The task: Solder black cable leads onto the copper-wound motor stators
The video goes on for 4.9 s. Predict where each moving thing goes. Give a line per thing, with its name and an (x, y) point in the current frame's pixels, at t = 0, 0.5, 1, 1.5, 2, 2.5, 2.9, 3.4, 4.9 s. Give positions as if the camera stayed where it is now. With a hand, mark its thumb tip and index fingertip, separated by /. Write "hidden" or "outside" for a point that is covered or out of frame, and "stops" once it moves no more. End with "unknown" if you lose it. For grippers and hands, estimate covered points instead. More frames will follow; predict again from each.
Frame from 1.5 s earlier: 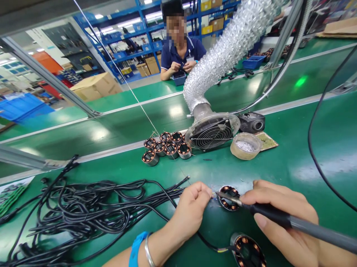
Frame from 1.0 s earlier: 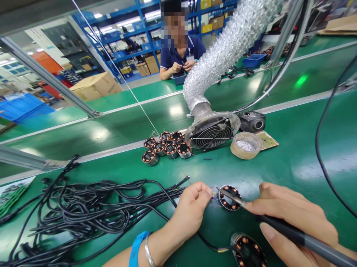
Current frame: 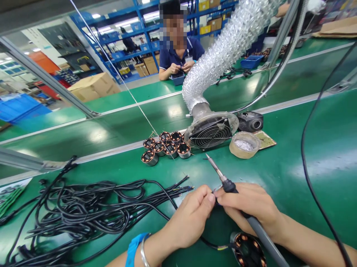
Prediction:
soldering iron: (249, 217) (248, 220) (247, 213) (262, 211) (290, 222) (290, 244) (294, 252) (295, 194) (250, 211)
left hand: (214, 194)/(210, 209) (217, 192)/(213, 208) (218, 190)/(205, 202) (218, 188)/(207, 202) (218, 189)/(207, 203) (217, 189)/(207, 203) (218, 190)/(206, 203) (218, 189)/(207, 203) (216, 189)/(208, 194)
right hand: (228, 199)/(220, 205) (229, 203)/(218, 206) (226, 198)/(220, 192) (239, 195)/(228, 184) (266, 214)/(254, 210) (264, 230)/(247, 226) (268, 234)/(250, 229) (265, 175)/(258, 161) (232, 199)/(223, 196)

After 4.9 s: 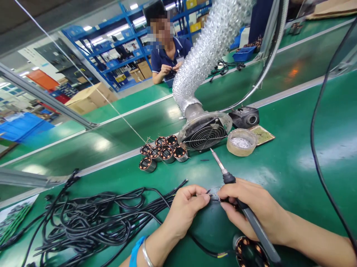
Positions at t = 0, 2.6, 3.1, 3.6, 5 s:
soldering iron: (248, 215) hidden hidden (144, 134) hidden
copper-wound motor stator: (230, 201) hidden hidden (136, 135) (148, 123)
bunch of black cables: (156, 220) (111, 201) (102, 200) (38, 99) (107, 133)
left hand: (213, 193)/(207, 198) (100, 208)/(111, 195) (99, 203)/(100, 197) (31, 119)/(16, 111) (142, 151)/(142, 146)

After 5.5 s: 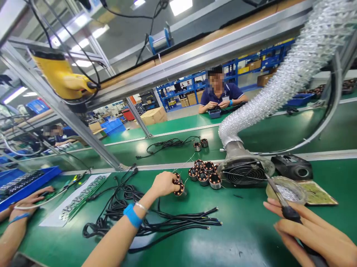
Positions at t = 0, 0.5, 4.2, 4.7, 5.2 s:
soldering iron: (298, 226) (293, 266) hidden hidden (290, 237)
copper-wound motor stator: (177, 180) (233, 213) stops
copper-wound motor stator: (180, 190) (257, 244) stops
black cable lead: hidden hidden (145, 255) (57, 88) (254, 245)
left hand: (179, 186)/(175, 187) (238, 221)/(236, 217) (155, 214)/(157, 219) outside/(58, 84) (257, 243)/outside
right hand: (283, 229)/(273, 229) (265, 254)/(268, 233) unknown

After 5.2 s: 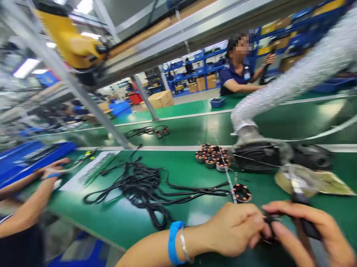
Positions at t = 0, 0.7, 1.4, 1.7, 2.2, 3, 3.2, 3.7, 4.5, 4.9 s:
soldering iron: (306, 219) (288, 227) (275, 232) (283, 229) (334, 249) (340, 240) (335, 240) (325, 252) (335, 246) (290, 235)
copper-wound motor stator: (272, 228) hidden hidden hidden (270, 223) (269, 221) (269, 221) (269, 221) (269, 221) (265, 223)
black cable lead: (265, 221) (250, 212) (244, 212) (247, 216) (248, 220) (247, 205) (247, 205) (247, 207) (247, 206) (252, 210)
left hand: (274, 218)/(270, 240) (254, 210)/(254, 220) (252, 218)/(251, 224) (247, 213)/(241, 219) (252, 209)/(243, 215) (251, 201)/(243, 203) (251, 200)/(243, 203) (251, 201)/(244, 205) (255, 199)/(244, 205) (259, 207)/(246, 215)
right hand: (278, 221)/(283, 209) (259, 217)/(263, 210) (259, 220)/(250, 217) (262, 215)/(256, 208) (297, 222)/(286, 198) (300, 218)/(293, 213) (298, 219)/(290, 213) (295, 231)/(283, 220) (301, 227)/(291, 206) (265, 210)/(253, 204)

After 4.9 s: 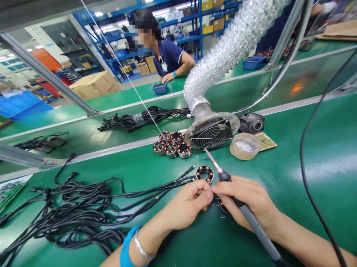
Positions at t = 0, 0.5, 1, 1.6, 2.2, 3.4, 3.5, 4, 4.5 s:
soldering iron: (245, 211) (247, 217) (248, 212) (292, 215) (290, 215) (283, 217) (268, 217) (251, 224) (258, 223)
black cable lead: (213, 197) (214, 200) (210, 203) (212, 203) (212, 204) (214, 205) (214, 206) (215, 204) (212, 201)
left hand: (218, 192)/(209, 203) (215, 191)/(209, 208) (212, 193)/(210, 203) (210, 195)/(211, 206) (212, 197)/(212, 208) (215, 195)/(214, 208) (215, 194)/(213, 210) (214, 197)/(212, 213) (217, 194)/(211, 210)
right hand: (223, 191)/(213, 192) (225, 198)/(216, 199) (225, 194)/(216, 191) (258, 203)/(242, 189) (258, 208)/(246, 206) (252, 199)/(244, 184) (237, 195)/(228, 187) (230, 208)/(218, 206) (232, 216)/(226, 210)

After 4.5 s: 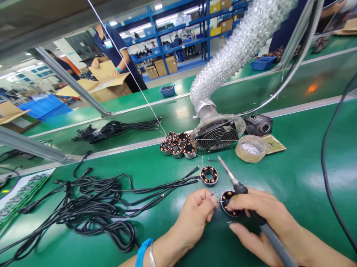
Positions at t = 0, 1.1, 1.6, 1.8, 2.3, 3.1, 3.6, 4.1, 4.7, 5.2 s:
soldering iron: (261, 223) (303, 223) (303, 241) (302, 258) (301, 259) (299, 203) (267, 214) (247, 215) (251, 216) (245, 211)
black cable lead: (215, 200) (210, 200) (209, 201) (208, 201) (208, 201) (208, 202) (207, 202) (208, 203) (213, 199) (210, 201)
left hand: (221, 193)/(214, 209) (217, 196)/(212, 210) (216, 196)/(211, 209) (216, 197)/(211, 211) (216, 197)/(212, 212) (216, 197)/(212, 211) (218, 195)/(214, 210) (224, 206)/(218, 210) (223, 199)/(215, 203) (217, 200)/(215, 210)
right hand: (234, 215)/(228, 208) (270, 212)/(262, 209) (271, 226)/(258, 222) (271, 236)/(255, 231) (271, 236)/(257, 230) (268, 180)/(269, 162) (240, 197)/(236, 194) (233, 200)/(225, 204) (237, 208)/(228, 208) (229, 206)/(219, 196)

